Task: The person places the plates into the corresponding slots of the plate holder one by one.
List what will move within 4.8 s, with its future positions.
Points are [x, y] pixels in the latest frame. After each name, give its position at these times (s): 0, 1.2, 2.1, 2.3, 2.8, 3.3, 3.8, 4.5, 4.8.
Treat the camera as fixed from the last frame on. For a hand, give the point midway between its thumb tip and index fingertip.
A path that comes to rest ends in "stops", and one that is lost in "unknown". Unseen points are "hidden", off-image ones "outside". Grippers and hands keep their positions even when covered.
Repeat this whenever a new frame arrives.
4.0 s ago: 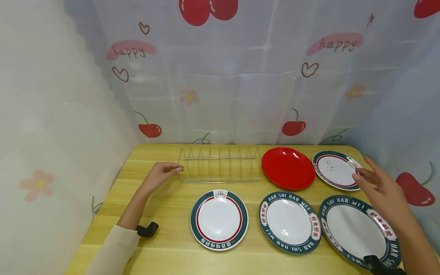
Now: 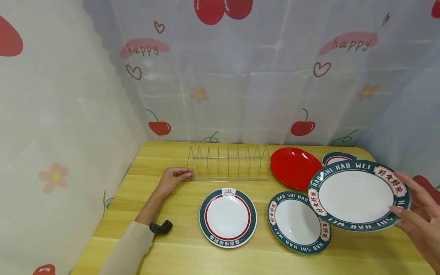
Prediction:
large white plate with lettered green rim: [358, 196] [284, 171] [250, 154] [241, 152] [222, 150] [211, 149] [205, 150] stops
right hand: [393, 189] [310, 160] [268, 138] [257, 135] [232, 133] [215, 133] [203, 133] [199, 139] [202, 141]

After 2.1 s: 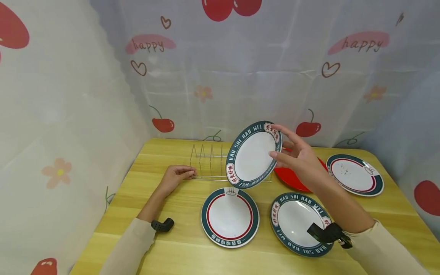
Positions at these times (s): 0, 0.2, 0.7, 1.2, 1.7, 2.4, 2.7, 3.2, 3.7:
large white plate with lettered green rim: [254, 154] [245, 152] [226, 149] [215, 148] [209, 149] stops
right hand: [274, 139] [263, 136] [237, 132] [220, 132] [208, 132] [204, 137] [206, 140] [233, 156] [294, 151]

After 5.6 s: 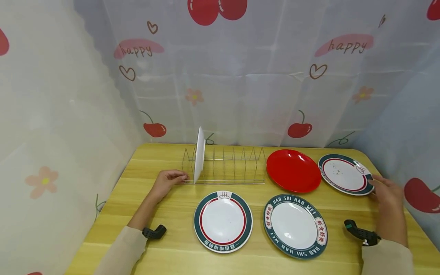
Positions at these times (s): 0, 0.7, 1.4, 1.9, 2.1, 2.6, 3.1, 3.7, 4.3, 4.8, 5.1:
white plate with green rim and red ring: hidden [348, 174] [351, 170] [355, 165] [355, 160] [343, 153] [330, 148] [307, 149] [287, 154] [260, 157] [245, 155]

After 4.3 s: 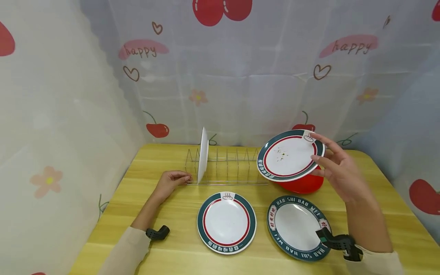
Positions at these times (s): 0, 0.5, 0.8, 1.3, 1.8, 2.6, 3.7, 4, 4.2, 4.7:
white plate with green rim and red ring: [291, 155] [265, 158] [249, 155] [230, 152] [219, 153] [213, 156] stops
right hand: [314, 145] [282, 144] [263, 142] [238, 139] [223, 139] [213, 144] [219, 144] [241, 148] [257, 158] [302, 170]

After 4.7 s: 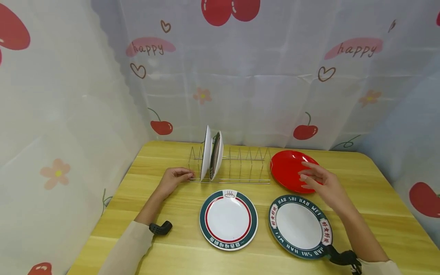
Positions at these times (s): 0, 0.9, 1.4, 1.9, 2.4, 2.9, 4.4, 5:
smaller white plate with lettered green rim: [300, 226] [300, 226] [301, 224] [299, 224] [297, 225] [302, 221] [298, 190] [285, 169]
right hand: [304, 170] [326, 207] [322, 215] [321, 216] [319, 218] [322, 210] [323, 183] [308, 163]

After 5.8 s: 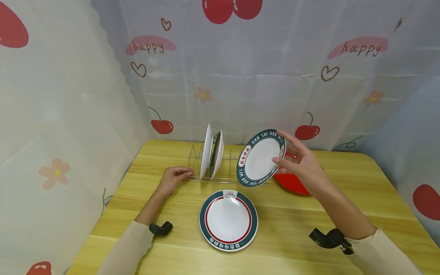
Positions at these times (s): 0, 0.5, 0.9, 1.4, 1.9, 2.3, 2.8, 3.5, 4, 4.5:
smaller white plate with lettered green rim: [261, 158] [248, 152] [238, 151] [231, 150] [228, 153] stops
right hand: [277, 145] [261, 141] [248, 140] [237, 140] [232, 142] [231, 143] [231, 145] [270, 155] [295, 154] [317, 153]

